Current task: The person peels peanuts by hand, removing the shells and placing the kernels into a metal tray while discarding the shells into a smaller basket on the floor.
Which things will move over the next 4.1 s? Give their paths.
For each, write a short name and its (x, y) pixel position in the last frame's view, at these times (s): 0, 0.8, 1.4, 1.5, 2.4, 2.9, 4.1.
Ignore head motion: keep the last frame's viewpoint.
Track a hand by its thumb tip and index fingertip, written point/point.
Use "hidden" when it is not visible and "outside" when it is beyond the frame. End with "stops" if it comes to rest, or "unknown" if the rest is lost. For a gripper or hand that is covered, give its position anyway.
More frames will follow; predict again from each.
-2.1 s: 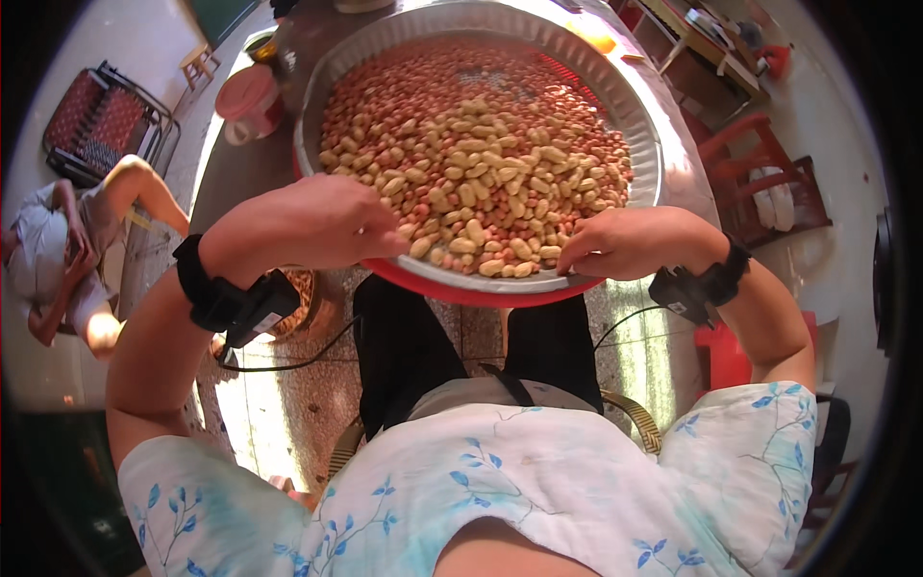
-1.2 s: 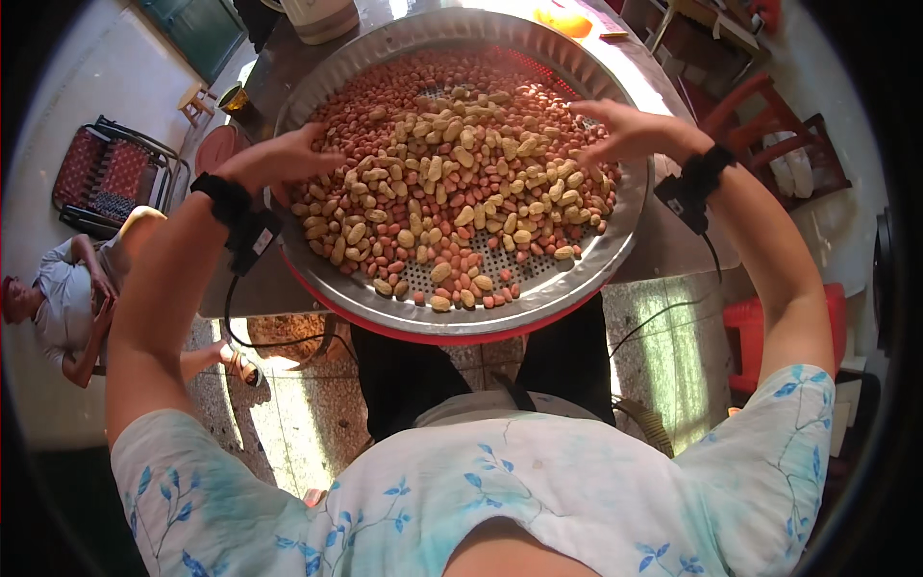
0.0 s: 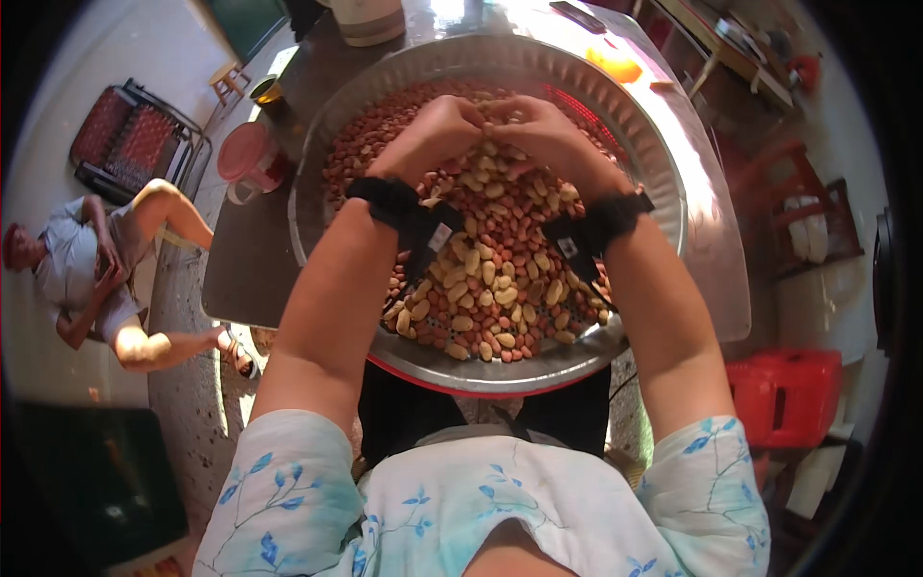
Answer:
peanut pod: hidden (463, 102) (483, 102) (483, 100) (508, 112) (494, 105) hidden
left hand: (483, 129)/(481, 126) (454, 86)/(460, 87) (482, 89)/(487, 89) (475, 87)/(481, 88) (502, 113)/(501, 112) (476, 91)/(490, 93) (467, 130)/(464, 120)
right hand: (492, 126)/(487, 110) (511, 105)/(506, 112) (500, 105)/(496, 105) (495, 104)/(492, 105) (508, 112)/(505, 123) (514, 105)/(505, 110) (503, 113)/(497, 118)

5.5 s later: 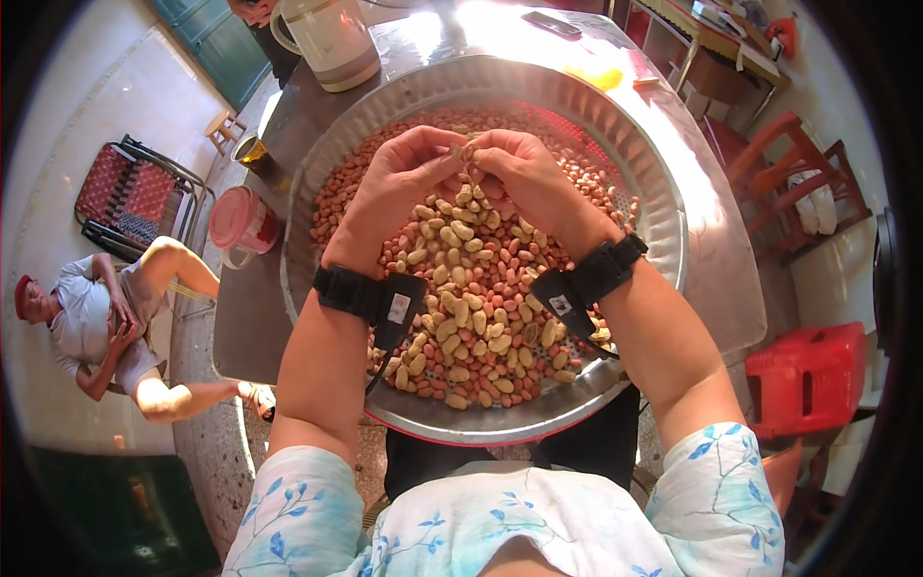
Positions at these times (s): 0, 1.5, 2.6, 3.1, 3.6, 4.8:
left hand: (455, 152)/(464, 141) (458, 150)/(450, 134) (462, 138)/(475, 137) (471, 149)/(488, 136) (458, 143)/(471, 131) (471, 138)/(477, 131)
right hand: (477, 151)/(466, 153) (467, 143)/(461, 150) (471, 138)/(466, 151) (474, 137)/(478, 153) (465, 141)/(466, 158) (488, 129)/(462, 142)

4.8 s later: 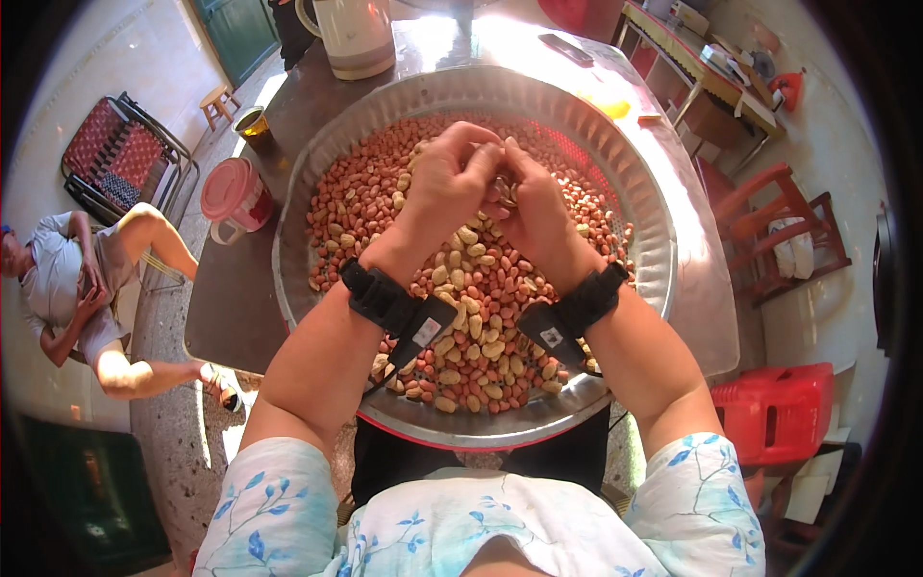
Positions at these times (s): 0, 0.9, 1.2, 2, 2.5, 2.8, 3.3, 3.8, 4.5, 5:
handful of peanut shells: (505, 188) (538, 166) (511, 186) (547, 159) (531, 163) (523, 170) (537, 168) (513, 177) (553, 150) (557, 150)
left hand: (494, 142)/(500, 137) (434, 179)/(435, 171) (447, 147)/(446, 147) (448, 156)/(451, 151) (454, 141)/(455, 131) (492, 133)/(498, 128) (430, 161)/(432, 159) (496, 146)/(497, 141) (413, 207)/(422, 205) (474, 188)/(476, 180)
right hand: (510, 137)/(482, 145) (545, 121)/(516, 131) (510, 138)/(486, 154) (549, 110)/(535, 123) (533, 125)/(517, 133) (525, 130)/(509, 141) (528, 129)/(521, 130) (515, 134)/(496, 149) (562, 109)/(547, 111) (559, 105)/(544, 113)

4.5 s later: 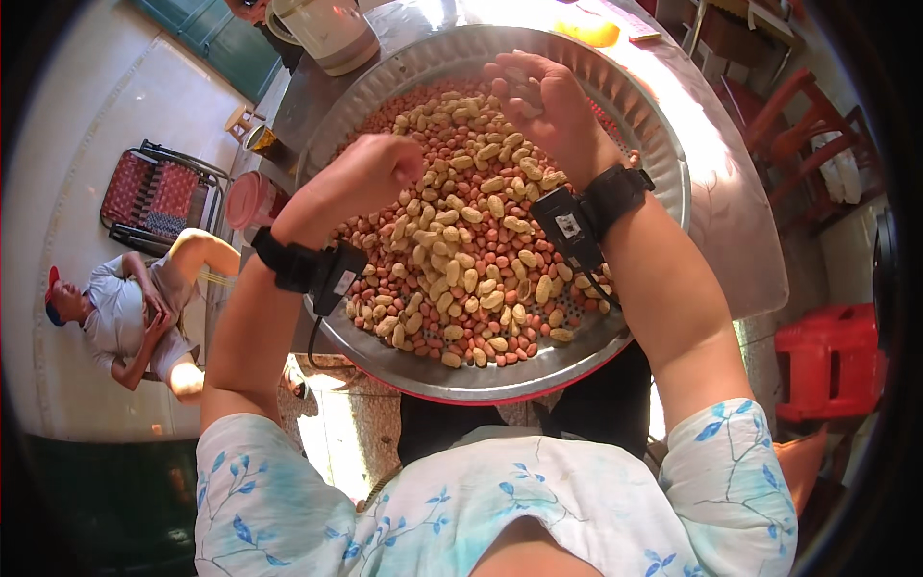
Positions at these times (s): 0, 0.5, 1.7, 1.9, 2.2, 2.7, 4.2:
left hand: (401, 180)/(409, 177) (464, 149)/(466, 140) (454, 121)/(466, 115) (439, 117)/(457, 101) (436, 117)/(448, 103) (418, 112)/(427, 103) (447, 113)/(448, 114)
right hand: (519, 50)/(505, 56) (514, 47)/(501, 59) (451, 111)/(451, 126) (449, 110)/(446, 126) (446, 108)/(442, 119) (452, 108)/(442, 117) (456, 123)/(457, 123)

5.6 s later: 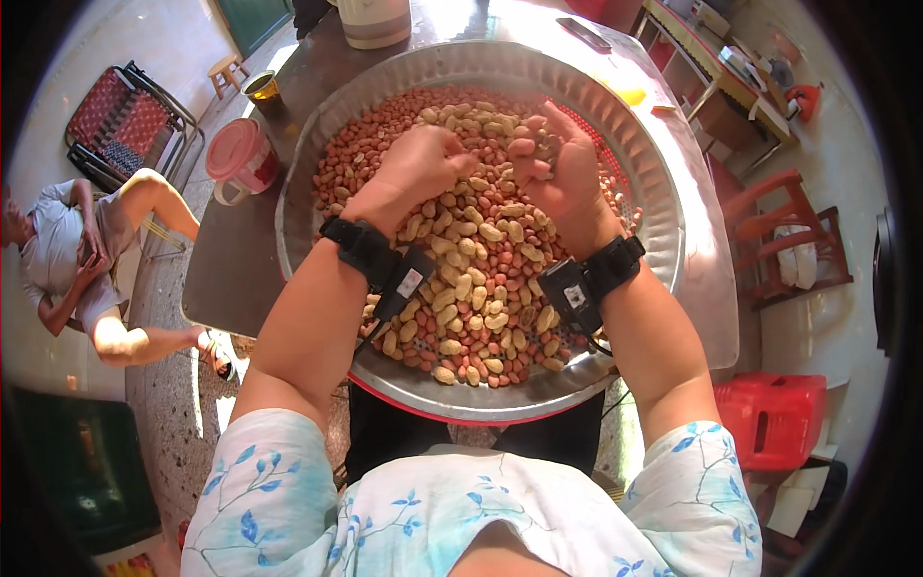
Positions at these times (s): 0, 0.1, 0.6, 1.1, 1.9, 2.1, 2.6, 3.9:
handful of peanut shells: (545, 147) (548, 147) hidden hidden hidden hidden (500, 178) (567, 140)
left hand: (466, 161)/(456, 157) (465, 168)/(458, 162) (472, 116)/(475, 119) (497, 127)/(512, 127) (466, 114)/(488, 109) (464, 103)/(481, 106) (501, 134)/(499, 129) (408, 163)/(418, 147)
right hand: (545, 104)/(535, 118) (544, 105)/(536, 114) (491, 133)/(488, 138) (499, 123)/(497, 139) (494, 118)/(485, 130) (501, 118)/(493, 125) (495, 130)/(480, 138) (563, 98)/(552, 102)

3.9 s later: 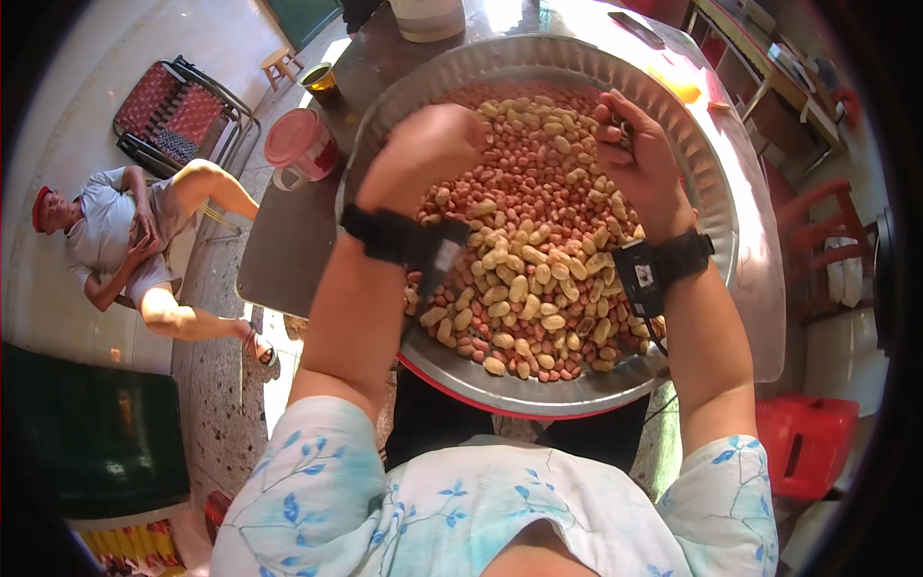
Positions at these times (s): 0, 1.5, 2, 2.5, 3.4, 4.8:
peanut pod: hidden (550, 117) (570, 123) (565, 121) (555, 118) (559, 126)
left hand: (467, 155)/(476, 139) (536, 100)/(548, 97) (562, 128)/(579, 110) (547, 119)/(562, 108) (543, 105)/(551, 109) (550, 129)/(555, 127)
right hand: (618, 94)/(607, 97) (558, 114)/(548, 114) (576, 115)/(570, 125) (559, 111)/(551, 124) (571, 106)/(565, 119) (568, 115)/(563, 122)

